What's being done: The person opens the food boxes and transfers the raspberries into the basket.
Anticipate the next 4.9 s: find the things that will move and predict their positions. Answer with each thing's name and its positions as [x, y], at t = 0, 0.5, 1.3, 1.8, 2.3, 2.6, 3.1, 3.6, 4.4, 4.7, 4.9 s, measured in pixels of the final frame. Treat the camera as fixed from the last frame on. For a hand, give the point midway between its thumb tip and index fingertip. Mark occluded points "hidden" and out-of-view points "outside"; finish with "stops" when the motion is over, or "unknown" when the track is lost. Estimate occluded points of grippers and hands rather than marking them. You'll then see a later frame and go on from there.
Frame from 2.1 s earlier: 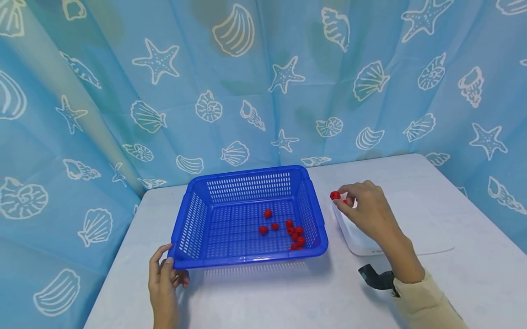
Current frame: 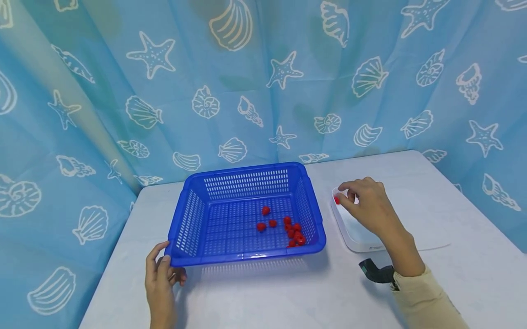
red raspberry: hidden [342, 198] [342, 198] [342, 198] [343, 198] [342, 200] [344, 197] [339, 192] [324, 197] [317, 201] [314, 204]
right hand: [339, 193] [348, 195] [344, 197] [344, 199] [342, 197] [344, 200] [345, 198] [341, 194] [326, 198] [320, 202] [317, 205]

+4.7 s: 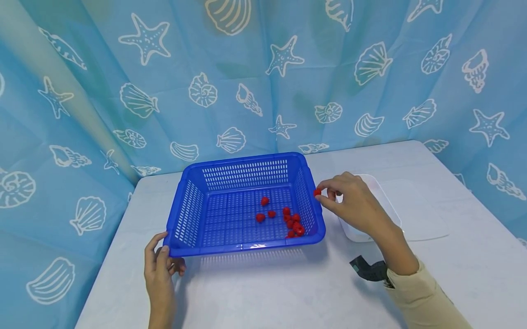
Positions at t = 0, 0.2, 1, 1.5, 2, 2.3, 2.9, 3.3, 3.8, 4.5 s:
red raspberry: [317, 193] [314, 196] [284, 212] [266, 222] stops
right hand: [320, 194] [317, 197] [310, 203] [336, 184] [344, 186] [343, 188] [340, 191] [341, 193] [344, 191] [343, 186]

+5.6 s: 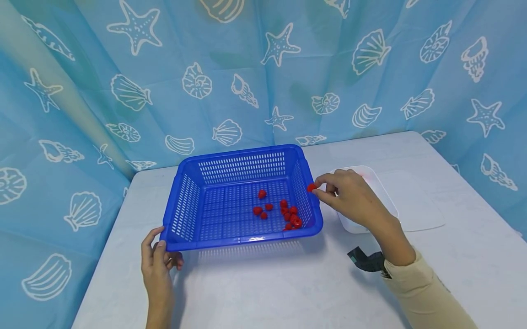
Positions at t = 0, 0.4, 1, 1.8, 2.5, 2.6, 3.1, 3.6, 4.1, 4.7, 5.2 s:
red raspberry: [311, 188] [297, 199] hidden hidden hidden hidden hidden hidden hidden hidden hidden
red raspberry: hidden [359, 181] [359, 181] [359, 181] [359, 181] [359, 181] [361, 182] [358, 184] [354, 180] [349, 182] [348, 184]
right hand: [317, 189] [305, 202] [294, 209] [348, 173] [359, 174] [360, 175] [360, 182] [359, 185] [357, 180] [354, 183] [350, 186]

